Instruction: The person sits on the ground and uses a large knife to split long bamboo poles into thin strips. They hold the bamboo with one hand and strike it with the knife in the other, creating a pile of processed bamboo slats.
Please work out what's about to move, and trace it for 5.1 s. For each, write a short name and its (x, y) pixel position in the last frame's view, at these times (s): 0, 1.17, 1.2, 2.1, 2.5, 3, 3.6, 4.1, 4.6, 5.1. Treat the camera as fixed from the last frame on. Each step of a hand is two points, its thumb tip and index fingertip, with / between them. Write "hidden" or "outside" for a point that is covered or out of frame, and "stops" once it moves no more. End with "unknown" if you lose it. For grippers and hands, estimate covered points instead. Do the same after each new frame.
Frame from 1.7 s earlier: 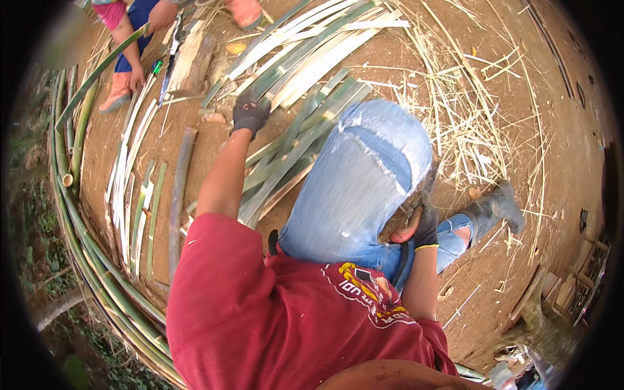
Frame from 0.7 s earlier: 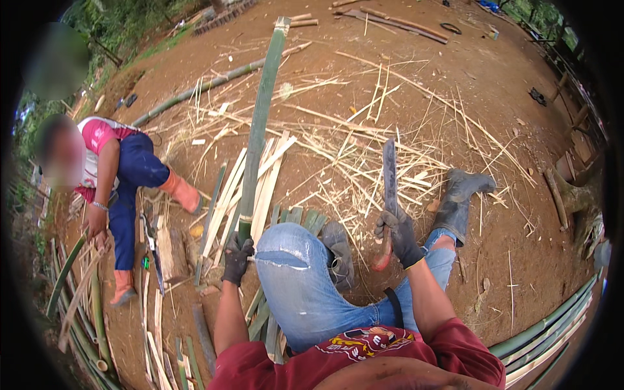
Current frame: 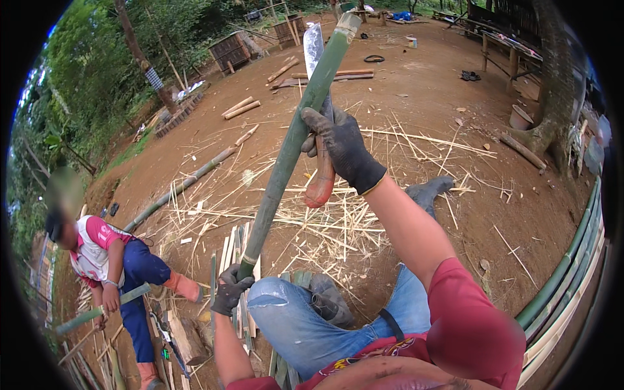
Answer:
large knife with reddish wooden handle: (323, 107) (362, 261) (359, 260) (339, 266) (334, 270) (345, 265) (344, 262) (335, 268) (327, 267) (333, 271)
green bamboo slat with a pale node: (290, 151) (261, 246) (263, 245) (271, 275) (267, 276) (269, 276) (270, 276) (268, 277) (268, 276) (255, 275)
left hand: (252, 277)/(246, 270) (213, 215)/(219, 224) (215, 214)/(221, 223) (194, 266)/(201, 272) (193, 267)/(200, 273) (193, 271)/(199, 278) (194, 274)/(199, 280) (196, 271)/(201, 279) (198, 266)/(203, 273) (198, 260)/(204, 266)
right hand: (309, 111)/(305, 117) (358, 261)/(356, 260) (356, 262)/(355, 260) (342, 271)/(345, 274) (341, 277)/(344, 278) (347, 271)/(350, 272) (346, 269)/(348, 268) (340, 275)/(342, 273) (337, 275)/(339, 275) (339, 283)/(346, 284)

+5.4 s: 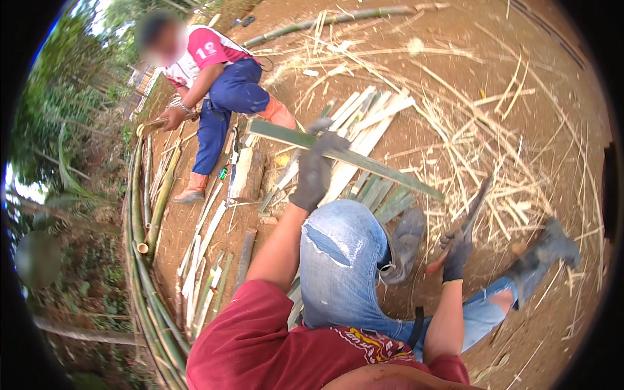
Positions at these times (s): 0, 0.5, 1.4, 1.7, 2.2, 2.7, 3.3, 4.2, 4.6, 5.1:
large knife with reddish wooden handle: (466, 226) (474, 261) hidden hidden (591, 206) (592, 157) (554, 227) (393, 258) (402, 250) (412, 247)
green bamboo slat with a pale node: (349, 157) (366, 118) (443, 130) (453, 115) (465, 163) (489, 182) (458, 204) (435, 238) (437, 231) (439, 233)
left hand: (337, 143)/(336, 128) (381, 114)/(394, 104) (477, 126)/(482, 132) (505, 96)/(500, 100) (516, 102)/(513, 120) (534, 173)/(533, 179) (377, 92)/(440, 115) (341, 272)/(404, 236) (339, 283)/(386, 232) (332, 299)/(394, 243)
right hand: (457, 229)/(456, 228) (467, 259)/(465, 247) unknown

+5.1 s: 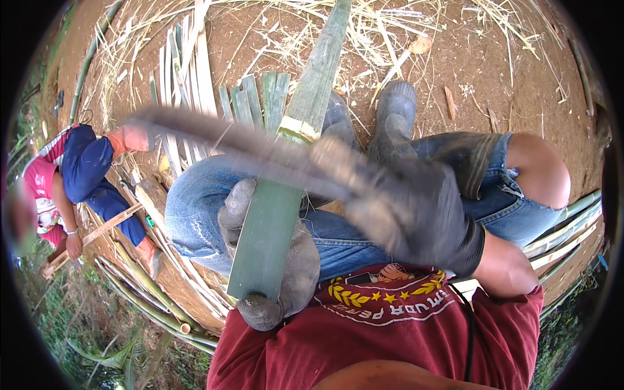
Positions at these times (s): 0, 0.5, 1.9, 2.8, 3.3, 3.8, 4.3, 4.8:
large knife with reddish wooden handle: (288, 163) (291, 150) (276, 205) (298, 122) (274, 215) (291, 161) (292, 154) (301, 140)
green bamboo slat with a pale node: (307, 109) (310, 105) (298, 112) (306, 105) (284, 116) (291, 111) hidden hidden
left hand: (255, 324)/(242, 202) (267, 321)/(237, 191) (258, 331)/(237, 194) (244, 332)/(248, 212) (240, 324)/(233, 195) (234, 306)/(226, 184) unknown
right hand: (345, 222)/(319, 165) (354, 208)/(332, 151) (348, 231)/(323, 173) (351, 201)/(330, 136) (346, 243)/(312, 182) (354, 218)/(327, 154) (355, 211)/(328, 151) (353, 194)/(335, 130)

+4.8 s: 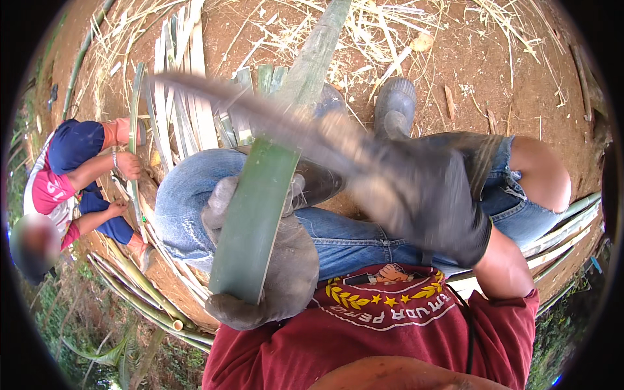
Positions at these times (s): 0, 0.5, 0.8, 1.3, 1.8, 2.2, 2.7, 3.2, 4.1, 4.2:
large knife with reddish wooden handle: (302, 135) (292, 153) (289, 157) (285, 173) (278, 155) (283, 145) (370, 87) (408, 97) (314, 171) (292, 176)
green bamboo slat with a pale node: hidden hidden hidden hidden hidden hidden hidden (284, 110) (285, 86) (286, 85)
right hand: (356, 194)/(339, 126) (353, 211)/(333, 143) (350, 209)/(330, 138) (348, 223)/(320, 165) (353, 197)/(329, 143) (346, 204)/(321, 141) (374, 134)/(373, 100) (421, 106)/(379, 126) (385, 201)/(356, 148) (378, 197)/(347, 144)

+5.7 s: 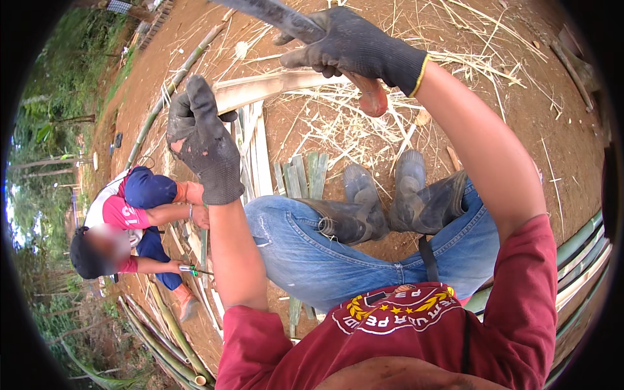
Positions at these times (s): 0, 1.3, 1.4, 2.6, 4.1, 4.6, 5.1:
large knife with reddish wooden handle: (304, 29) (405, 55) (398, 67) (329, 109) (290, 101) (294, 102) (320, 89)
green bamboo slat with a pale node: (268, 86) (277, 82) (278, 83) (300, 87) (312, 84) (314, 82) (283, 80)
left hand: (191, 88)/(206, 88) (209, 92)/(202, 84) (212, 93)/(204, 84) (239, 101)/(227, 90) (262, 99)/(249, 91) (263, 110)/(250, 93) (252, 89)/(223, 62)
right hand: (291, 54)/(297, 49) (418, 19)/(392, 40) (397, 59)/(378, 78) (321, 98)/(314, 136) (301, 79)/(284, 139) (280, 94)/(273, 151) (294, 99)/(301, 91)

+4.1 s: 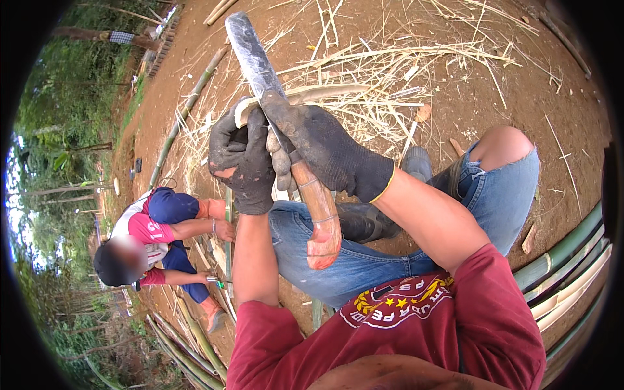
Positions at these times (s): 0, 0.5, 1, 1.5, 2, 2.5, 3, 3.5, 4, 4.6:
large knife with reddish wooden handle: (276, 112) (275, 113) (307, 98) (289, 104) (296, 107) (357, 101) (272, 143) (259, 151) (252, 159) (305, 121)
green bamboo slat with a pale node: (297, 96) (298, 93) (273, 96) (265, 124) (271, 128) (287, 116) (302, 120) (297, 120) (297, 125) (290, 128)
left hand: (257, 114)/(246, 109) (258, 123)/(247, 110) (247, 106)/(220, 87) (246, 117)/(226, 95) (150, 156)/(133, 142) (246, 135)/(234, 125) (254, 149)/(245, 151) (248, 158)/(234, 145) (268, 174)/(242, 156) (257, 147)/(245, 141)
right hand: (280, 93)/(278, 145) (261, 108)/(267, 154) (285, 110)/(292, 102) (270, 121)/(283, 117) (273, 126)/(287, 117) (339, 100)/(340, 92) (304, 165)/(286, 123) (293, 176)/(281, 132) (284, 196)/(273, 143) (315, 153)/(313, 117)

